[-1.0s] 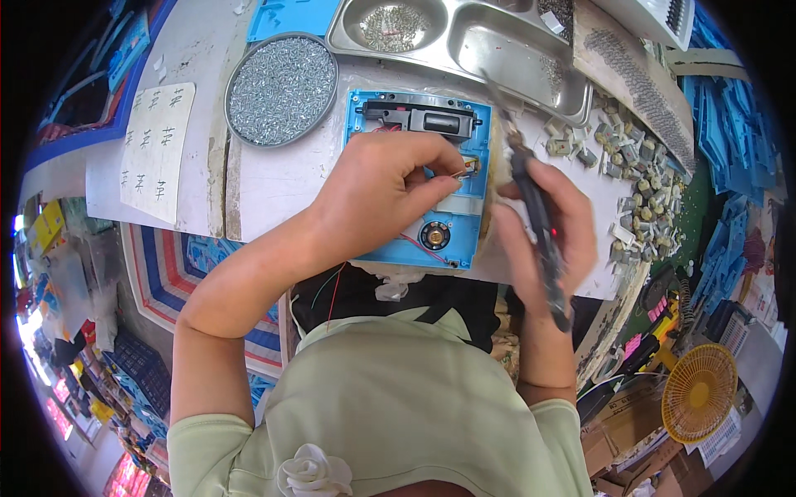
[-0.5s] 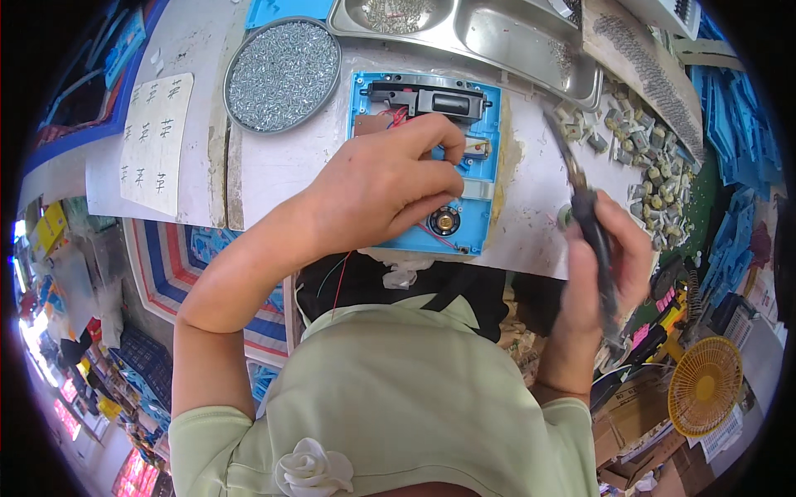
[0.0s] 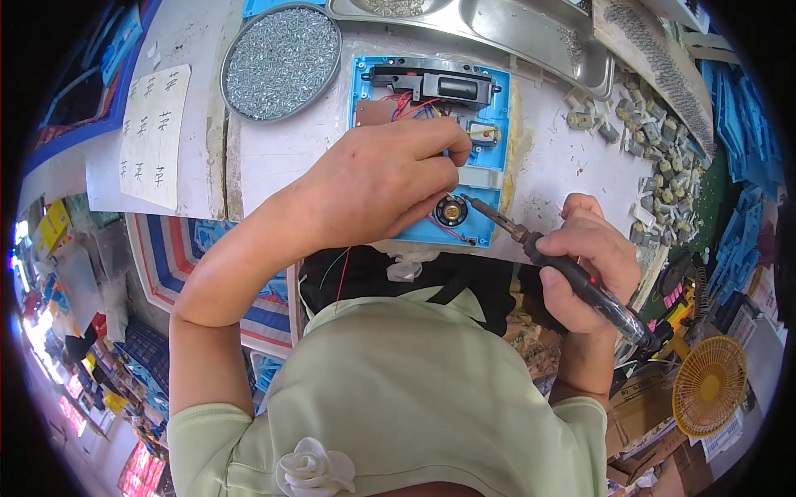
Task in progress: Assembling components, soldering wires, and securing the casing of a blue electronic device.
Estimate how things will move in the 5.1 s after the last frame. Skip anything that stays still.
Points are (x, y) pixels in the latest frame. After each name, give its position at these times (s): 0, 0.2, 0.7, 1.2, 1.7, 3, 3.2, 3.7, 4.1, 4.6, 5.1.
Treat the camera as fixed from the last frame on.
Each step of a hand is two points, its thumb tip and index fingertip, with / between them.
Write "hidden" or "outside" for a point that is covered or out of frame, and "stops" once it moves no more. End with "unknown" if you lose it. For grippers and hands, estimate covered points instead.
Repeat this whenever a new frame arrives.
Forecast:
black soldering iron: (562, 266) (549, 261) (547, 252) (590, 255) (561, 260) (692, 368) (697, 362) (701, 335) stops
right hand: (543, 269)/(548, 243) (538, 268)/(540, 242) (543, 263)/(547, 227) (580, 269)/(590, 233) (551, 275)/(559, 241) (692, 378)/(689, 382) (697, 349)/(696, 351) (535, 252)/(553, 240) (455, 220)/(473, 211) (492, 139)/(514, 146) (499, 137)/(518, 136)

